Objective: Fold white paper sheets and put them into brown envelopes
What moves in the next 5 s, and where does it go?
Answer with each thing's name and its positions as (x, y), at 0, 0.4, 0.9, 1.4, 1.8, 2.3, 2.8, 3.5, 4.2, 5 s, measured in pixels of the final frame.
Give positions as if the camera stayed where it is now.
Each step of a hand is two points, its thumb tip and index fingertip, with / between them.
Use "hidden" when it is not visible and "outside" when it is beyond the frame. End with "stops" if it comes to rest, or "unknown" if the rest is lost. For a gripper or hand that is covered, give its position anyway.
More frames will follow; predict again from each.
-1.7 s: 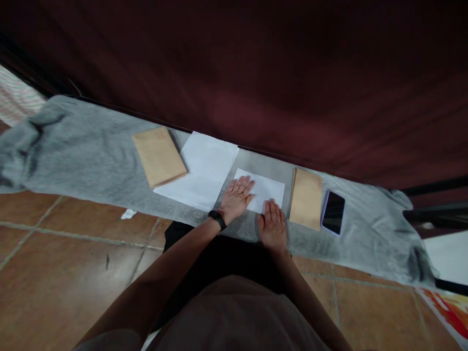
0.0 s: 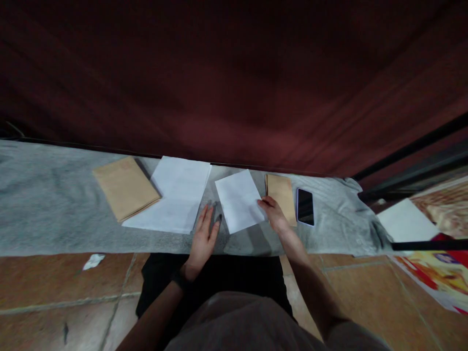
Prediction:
folded white paper sheet: (240, 201) (235, 212) (234, 210) (234, 209) (235, 213) (232, 215) (232, 221) (235, 217) (235, 210) (235, 206)
left hand: (218, 223)/(215, 208) (221, 225)/(217, 213) (217, 221)/(216, 215) (244, 224)/(246, 213) (226, 221)/(226, 208) (203, 235)/(223, 224) (204, 242)/(223, 236) (206, 241)/(222, 234) (218, 214)/(218, 217) (218, 204)/(215, 205)
right hand: (258, 201)/(257, 204) (254, 218)/(254, 212) (251, 240)/(241, 223) (243, 239)/(236, 229) (244, 240)/(236, 228) (246, 242)/(237, 232) (249, 242)/(241, 234) (255, 240)/(244, 232) (252, 217)/(250, 222) (250, 208)/(253, 202)

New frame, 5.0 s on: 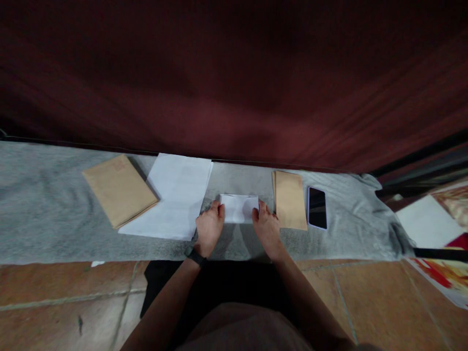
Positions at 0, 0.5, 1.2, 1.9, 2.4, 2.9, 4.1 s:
left hand: (221, 207)/(218, 207) (222, 205)/(218, 205) (245, 217)/(242, 201) (233, 220)/(231, 203) (233, 221)/(233, 202) (249, 218)/(249, 202) (232, 214)/(228, 197)
right hand: (256, 210)/(259, 203) (239, 216)/(240, 201) (244, 218)/(241, 202) (250, 218)/(253, 202) (244, 222)/(247, 206) (250, 222)/(250, 206) (251, 218)/(259, 204)

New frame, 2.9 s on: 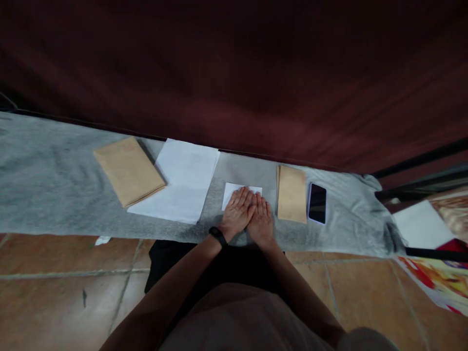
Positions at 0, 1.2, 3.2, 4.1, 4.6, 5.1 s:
folded white paper sheet: (241, 198) (246, 199) (250, 190) (241, 212) (239, 203) (238, 201)
left hand: (252, 208)/(253, 193) (236, 203)/(233, 186) unknown
right hand: (253, 212)/(254, 196) (254, 207)/(262, 195) (254, 197)/(257, 201) (271, 205)/(263, 214) (255, 212)/(254, 198) (245, 210)/(244, 195)

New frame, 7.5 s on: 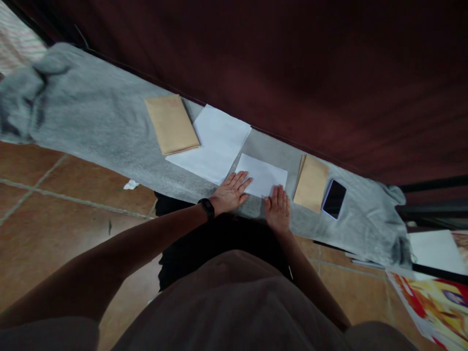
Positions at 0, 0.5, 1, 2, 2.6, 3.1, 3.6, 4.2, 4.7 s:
folded white paper sheet: (260, 178) (259, 176) (260, 176) (260, 176) (270, 171) (265, 163) (255, 170) (263, 176) (262, 176)
left hand: (246, 196)/(251, 180) (247, 193)/(252, 178) (258, 176)/(262, 161) (257, 176)/(262, 160) (272, 190)/(274, 165) (264, 165)/(266, 162) (252, 173)/(248, 165) (247, 183)/(239, 166) (255, 188)/(257, 180)
right hand: (266, 200)/(275, 187) (256, 195)/(260, 183) (261, 195)/(265, 183) (279, 187)/(288, 178) (287, 176)/(283, 177) (286, 181)/(292, 175) (281, 183)/(279, 182) (282, 190)/(285, 180) (263, 189)/(266, 176)

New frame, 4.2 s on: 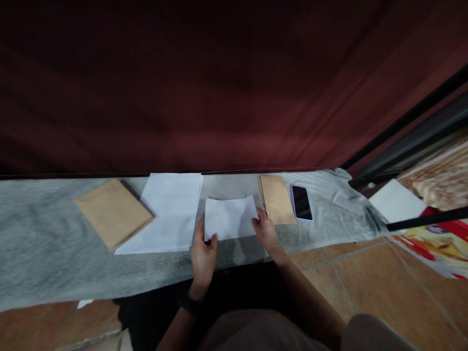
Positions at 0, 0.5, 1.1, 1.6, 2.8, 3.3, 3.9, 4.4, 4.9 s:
left hand: (216, 235)/(203, 221) (227, 236)/(226, 225) (231, 220)/(230, 207) (226, 221)/(224, 206) (229, 239)/(229, 222) (229, 239)/(229, 222) (228, 237)/(225, 220) (237, 218)/(234, 204) (231, 227)/(229, 211)
right hand: (255, 221)/(254, 209) (237, 230)/(234, 215) (242, 222)/(238, 211) (236, 217)/(237, 204) (238, 238)/(239, 221) (244, 242)/(247, 223) (245, 248)/(248, 229) stops

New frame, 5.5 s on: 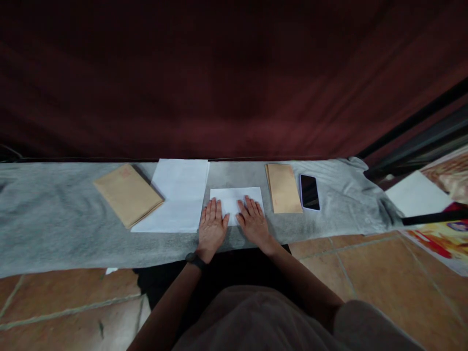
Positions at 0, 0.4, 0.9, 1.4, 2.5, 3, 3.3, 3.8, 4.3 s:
left hand: (227, 217)/(220, 201) (219, 217)/(211, 205) (224, 209)/(223, 202) (228, 218)/(220, 206) (242, 224)/(240, 209) (241, 227)/(240, 209) (240, 231)/(238, 211) (234, 210)/(231, 195) (229, 210)/(223, 194)
right hand: (238, 216)/(239, 202) (241, 217)/(242, 202) (233, 219)/(233, 199) (258, 202)/(257, 198) (242, 210)/(239, 198) (242, 201)/(244, 188) (243, 201)/(245, 188) (243, 201)/(244, 189) (243, 199)/(250, 187)

